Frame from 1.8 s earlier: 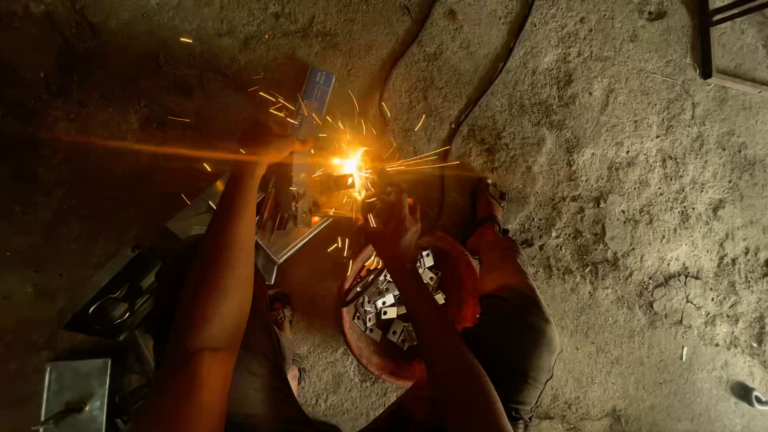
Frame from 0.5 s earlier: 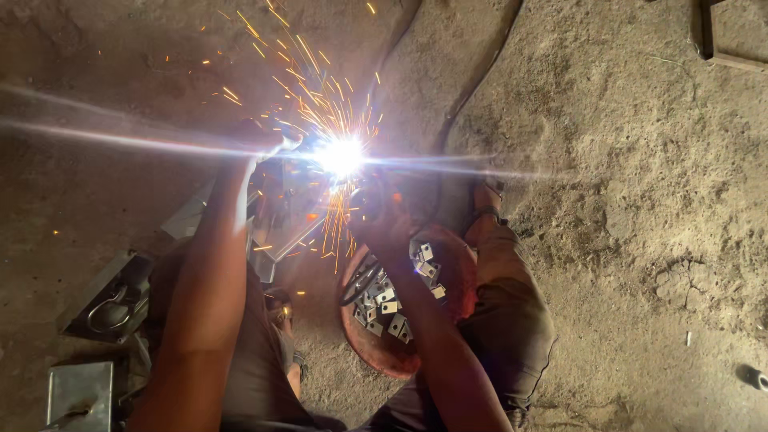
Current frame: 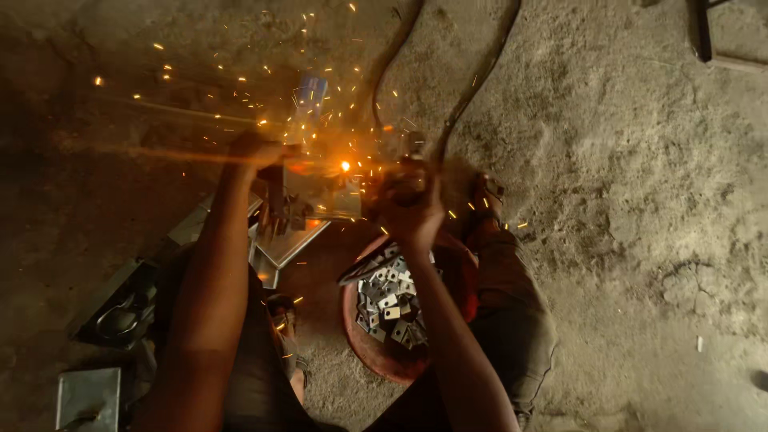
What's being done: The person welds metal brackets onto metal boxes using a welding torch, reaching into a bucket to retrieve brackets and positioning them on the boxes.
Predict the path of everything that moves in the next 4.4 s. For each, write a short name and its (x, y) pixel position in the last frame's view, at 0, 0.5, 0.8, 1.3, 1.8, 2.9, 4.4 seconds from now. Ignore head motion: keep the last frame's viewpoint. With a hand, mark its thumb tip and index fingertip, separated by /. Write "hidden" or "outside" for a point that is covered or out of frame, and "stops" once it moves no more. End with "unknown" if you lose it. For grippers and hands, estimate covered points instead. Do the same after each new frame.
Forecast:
black welding electrode holder: (406, 180) (469, 170) (470, 178) (465, 185) (461, 133) (454, 127) (483, 126)
silver metal box with brackets: (322, 190) (337, 195) (319, 154) outside hidden hidden hidden
left hand: (299, 148)/(270, 154) (321, 163)/(294, 161) (315, 115)/(306, 88) (77, 33)/(72, 48) (234, 357)/(235, 365) (164, 386)/(94, 402) (146, 229)/(156, 231)
right hand: (383, 200)/(409, 171) (444, 182)/(492, 171) (448, 182)/(495, 174) (442, 198)/(491, 188) (448, 139)/(486, 119) (447, 146)/(455, 117) (477, 132)/(511, 110)

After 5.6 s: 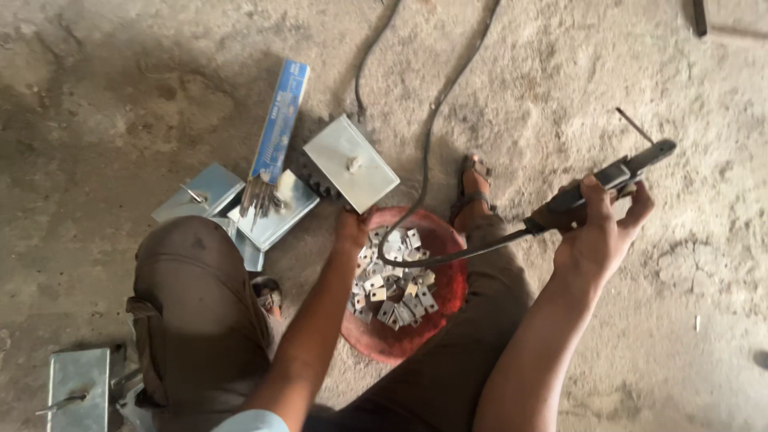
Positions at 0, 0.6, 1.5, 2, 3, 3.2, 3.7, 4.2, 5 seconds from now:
black welding electrode holder: (598, 186) (575, 161) (434, 152) (384, 169) (365, 169) (365, 167) (363, 170) (361, 173) (367, 166)
silver metal box with ring handle: (350, 163) (371, 153) stops
left hand: (353, 195)/(359, 194) (374, 259)/(362, 248) (346, 165)/(348, 157) (347, 165)/(348, 170) (349, 160)/(347, 164) (352, 162)/(350, 165) (357, 161)/(356, 164) (355, 164)/(352, 168) (335, 160)/(332, 167)
right hand: (591, 177)/(638, 173) (553, 162)/(600, 151) (419, 171)/(460, 140) (363, 183)/(400, 155) (343, 181)/(363, 150) (350, 186)/(368, 154) (347, 191)/(371, 159) (343, 185)/(371, 153) (341, 181)/(382, 153)

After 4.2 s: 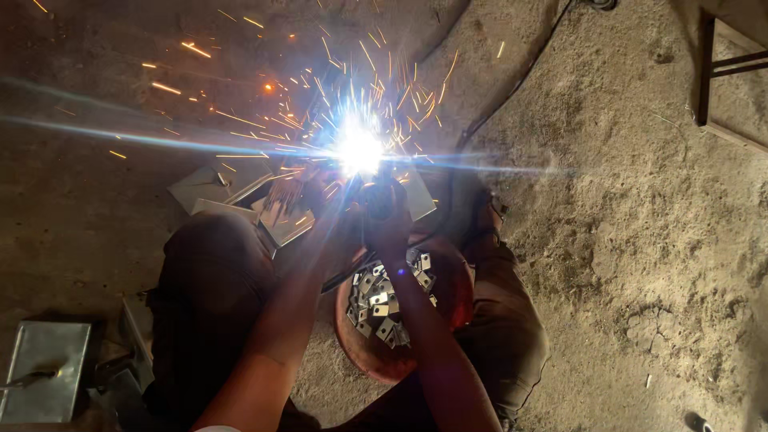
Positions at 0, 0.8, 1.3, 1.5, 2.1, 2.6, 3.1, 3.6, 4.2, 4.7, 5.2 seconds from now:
black welding electrode holder: (379, 196) (388, 191) (375, 205) (376, 205) hidden hidden hidden hidden (541, 209) (650, 250) (631, 246)
silver metal box with ring handle: (403, 186) (403, 186) (403, 186) (403, 186) hidden hidden hidden hidden (424, 194) (407, 167) (387, 180)
small metal bracket with hole: hidden (347, 167) (357, 165) (361, 165) hidden hidden hidden hidden (360, 161) (397, 181) (433, 201)
left hand: (367, 180)/(362, 183) (344, 169)/(338, 174) (339, 149)/(333, 153) (333, 120)/(330, 118) (327, 114)/(319, 105) (317, 116)/(309, 107) (319, 117)/(309, 108) (319, 110)/(309, 100) (428, 164)/(449, 146) (396, 187)/(399, 140) (335, 103)/(307, 111)
right hand: (357, 203)/(394, 178) (359, 200)/(406, 181) (348, 220)/(391, 199) (348, 217)/(393, 199) (355, 210)/(385, 196) (358, 211)/(388, 194) (359, 212)/(388, 193) (361, 211)/(391, 192) (522, 215)/(555, 216) (661, 241)/(680, 259) (654, 236)/(667, 249)

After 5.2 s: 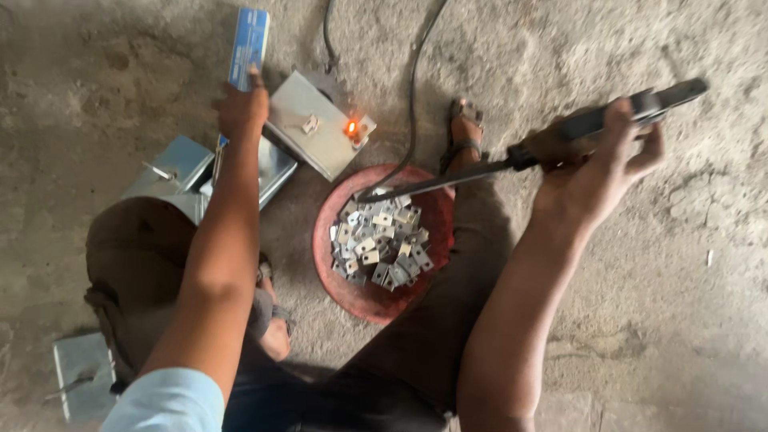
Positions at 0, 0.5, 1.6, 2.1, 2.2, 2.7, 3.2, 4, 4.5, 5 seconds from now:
black welding electrode holder: (600, 124) (597, 145) (546, 138) (530, 143) (530, 143) (452, 133) (321, 144) (304, 138) (299, 140) hidden
small metal bracket with hole: hidden hidden hidden hidden hidden (327, 221) (294, 124) (300, 120) (294, 123) hidden
left hand: (255, 69)/(236, 88) (376, 245)/(372, 239) (376, 244)/(375, 240) (369, 264)/(369, 261) (372, 265)/(372, 262) (317, 221)/(319, 223) (284, 124)/(279, 124) (297, 133)/(296, 140) (291, 132)/(291, 138) (288, 125)/(288, 130)
right hand: (619, 103)/(656, 111) (599, 131)/(651, 131) (550, 128)/(591, 119) (526, 135)/(570, 124) (522, 137)/(569, 123) (439, 135)/(482, 113) (301, 161)/(348, 131) (279, 155)/(320, 129) stops

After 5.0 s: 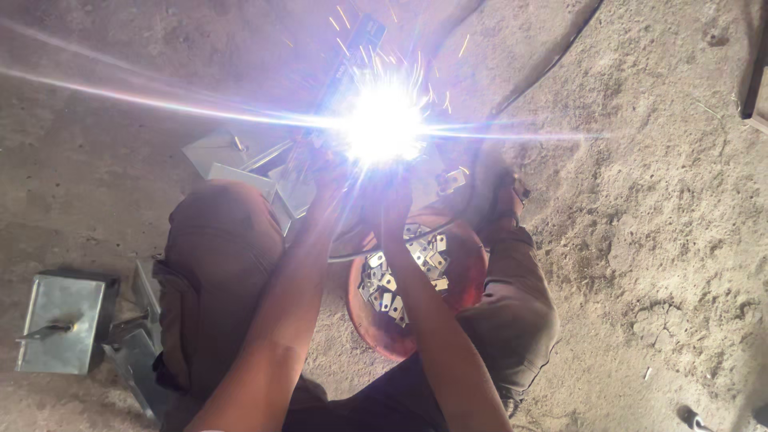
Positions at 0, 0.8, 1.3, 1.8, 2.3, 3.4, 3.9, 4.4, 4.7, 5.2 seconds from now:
black welding electrode holder: hidden hidden hidden (387, 157) (410, 179) (514, 231) (434, 227) (431, 219) (426, 215) (428, 208)
silver metal box with ring handle: (414, 168) (414, 168) (414, 168) (414, 168) (397, 151) (472, 195) (381, 192) (375, 187) (378, 189) (373, 185)
small metal bracket with hole: (452, 181) (452, 181) (452, 181) (452, 181) (445, 179) hidden (354, 210) (341, 208) stops
small metal bracket with hole: hidden hidden hidden hidden (353, 140) hidden (398, 164) (414, 163) stops
left hand: (359, 149)/(355, 152) (350, 139)/(347, 145) (349, 139)/(347, 146) (347, 140)/(346, 149) (344, 140)/(343, 150) (402, 178)/(395, 147) (347, 126)/(336, 114) (354, 128)/(345, 124) (357, 131)/(345, 128) (366, 135)/(346, 130)
right hand: (360, 175)/(399, 164) (366, 175)/(403, 166) (364, 173)/(400, 163) (363, 164)/(399, 156) (391, 185)/(427, 175) (512, 231)/(526, 222) (414, 244)/(449, 206) (416, 230)/(446, 201) (410, 231)/(440, 198) (415, 214)/(444, 190)

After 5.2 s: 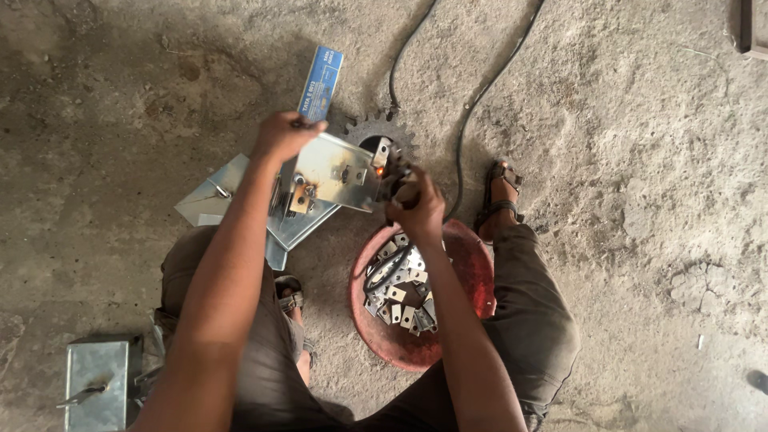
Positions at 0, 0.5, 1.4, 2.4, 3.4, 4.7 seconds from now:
black welding electrode holder: (402, 186) (481, 151) (545, 161) (574, 166) (548, 162) (488, 177)
silver metal box with ring handle: (332, 172) (348, 206) (331, 221) (352, 175) (388, 166) (388, 166)
small metal bracket with hole: (301, 197) (375, 210) (385, 230) (385, 216) (435, 190) (435, 190)
small metal bracket with hole: (382, 151) (313, 233) (304, 251) (328, 145) (358, 138) (345, 191)
left hand: (326, 133)/(311, 135) (348, 171)/(315, 158) (339, 182)/(313, 168) (313, 187)/(310, 190) (354, 143)/(344, 150) (346, 196)/(348, 197)
right hand: (392, 195)/(410, 165) (459, 162)/(508, 146) (524, 156)/(577, 152) (567, 172)/(596, 162) (545, 165)/(574, 151) (484, 183)/(502, 169)

